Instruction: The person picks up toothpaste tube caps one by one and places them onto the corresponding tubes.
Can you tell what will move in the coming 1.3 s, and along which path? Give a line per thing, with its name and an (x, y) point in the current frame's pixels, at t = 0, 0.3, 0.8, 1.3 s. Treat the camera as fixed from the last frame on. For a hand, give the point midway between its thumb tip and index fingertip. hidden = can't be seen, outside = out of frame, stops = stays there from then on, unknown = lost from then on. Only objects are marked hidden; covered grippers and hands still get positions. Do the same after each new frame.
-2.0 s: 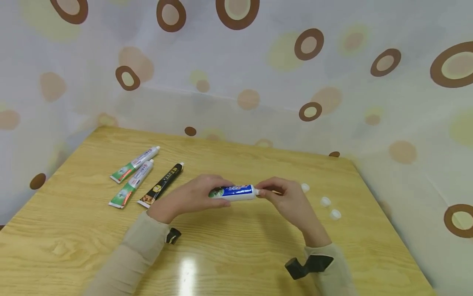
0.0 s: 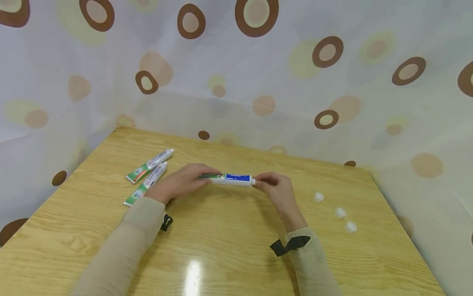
blue and green toothpaste tube: (226, 179) (236, 179) (243, 182) (243, 183)
left hand: (223, 177) (232, 175) (242, 177) (236, 177)
right hand: (259, 179) (266, 179) (272, 185) (281, 181)

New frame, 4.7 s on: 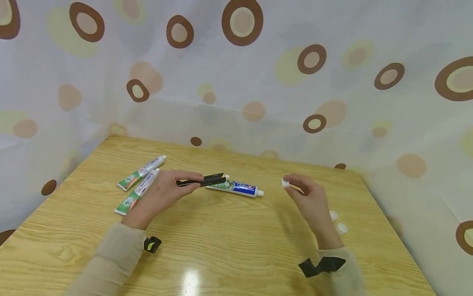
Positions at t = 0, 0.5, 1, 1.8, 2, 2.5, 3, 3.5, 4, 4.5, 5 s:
black toothpaste tube: (201, 181) (219, 183) (228, 188) (229, 191) (228, 190) (228, 191) (229, 191) stops
white toothpaste cap: (285, 183) (268, 183) (262, 188) (259, 194) (259, 191) (259, 193) (260, 193) (260, 195) stops
left hand: (209, 181) (225, 184) (233, 188) (232, 191) stops
right hand: (287, 182) (272, 182) (266, 184) (264, 186) (263, 187) (265, 187) (265, 188) (264, 190) stops

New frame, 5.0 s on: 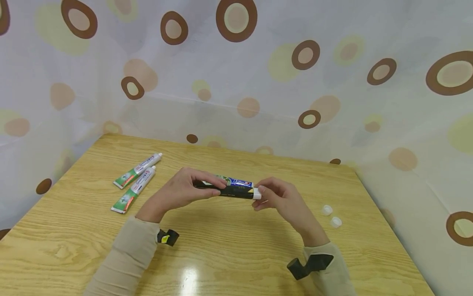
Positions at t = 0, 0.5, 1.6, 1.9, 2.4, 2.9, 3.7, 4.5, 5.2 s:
black toothpaste tube: (225, 191) (225, 191) (227, 193) (228, 194) (230, 193) (232, 194) (232, 199) (231, 204) (229, 206)
white toothpaste cap: (256, 193) (257, 193) (259, 193) (261, 195) (262, 194) (263, 196) (259, 204) (258, 208) (258, 210)
left hand: (228, 189) (228, 189) (228, 193) (224, 194) (225, 194) (228, 194) (229, 198) (228, 202) (203, 190)
right hand: (260, 187) (259, 190) (262, 188) (263, 192) (264, 192) (266, 192) (263, 200) (260, 204) (289, 196)

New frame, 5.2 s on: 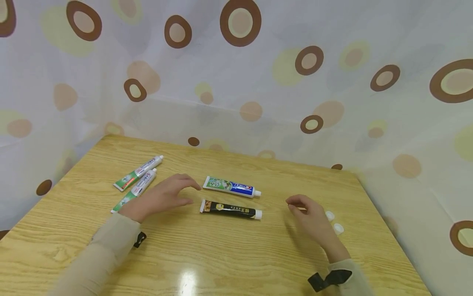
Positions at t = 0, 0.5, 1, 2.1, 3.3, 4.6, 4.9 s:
white and green toothpaste tube: (135, 190) (135, 190) (135, 190) (138, 190) (141, 184) (171, 189) (180, 189)
white toothpaste cap: (330, 215) (330, 215) (330, 215) (328, 216) (329, 212) (309, 200) (300, 200)
left hand: (204, 194) (165, 187) (149, 193) (150, 189) (155, 183) (181, 191) (188, 192)
right hand: (291, 201) (323, 204) (331, 209) (327, 212) (328, 207) (309, 195) (300, 193)

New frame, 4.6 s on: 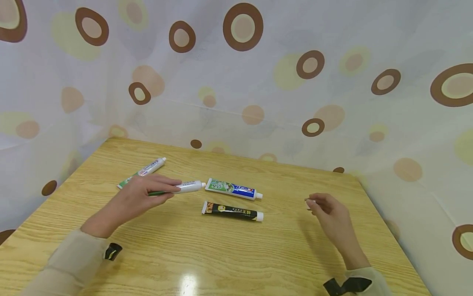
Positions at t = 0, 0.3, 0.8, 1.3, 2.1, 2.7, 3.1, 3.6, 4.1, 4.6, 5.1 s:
white and green toothpaste tube: (175, 189) (184, 189) (199, 194) (214, 197) (228, 205) stops
white toothpaste cap: (310, 202) (301, 202) (286, 203) (271, 203) (260, 210) stops
left hand: (183, 192) (191, 193) (205, 197) (218, 200) (231, 208) stops
right hand: (310, 197) (301, 195) (287, 198) (276, 201) (265, 207) stops

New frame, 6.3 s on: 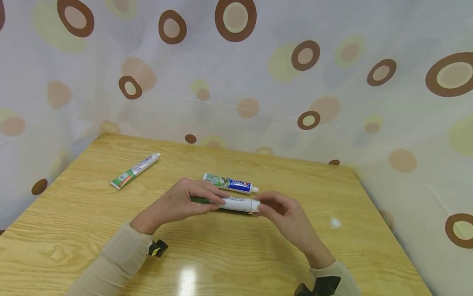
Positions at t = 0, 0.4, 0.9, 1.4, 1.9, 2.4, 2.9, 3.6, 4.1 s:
white and green toothpaste tube: (225, 203) (224, 203) (225, 204) (226, 204) (227, 207) (225, 210) (226, 209) (224, 212) (224, 214)
white toothpaste cap: (256, 206) (256, 206) (257, 207) (257, 208) (257, 210) (257, 212) (260, 213) (256, 215) (255, 217)
left hand: (228, 204) (228, 204) (228, 205) (228, 206) (229, 207) (226, 211) (221, 208) (218, 212) (219, 213)
right hand: (261, 200) (260, 202) (260, 202) (260, 202) (260, 204) (260, 206) (264, 207) (259, 212) (258, 214)

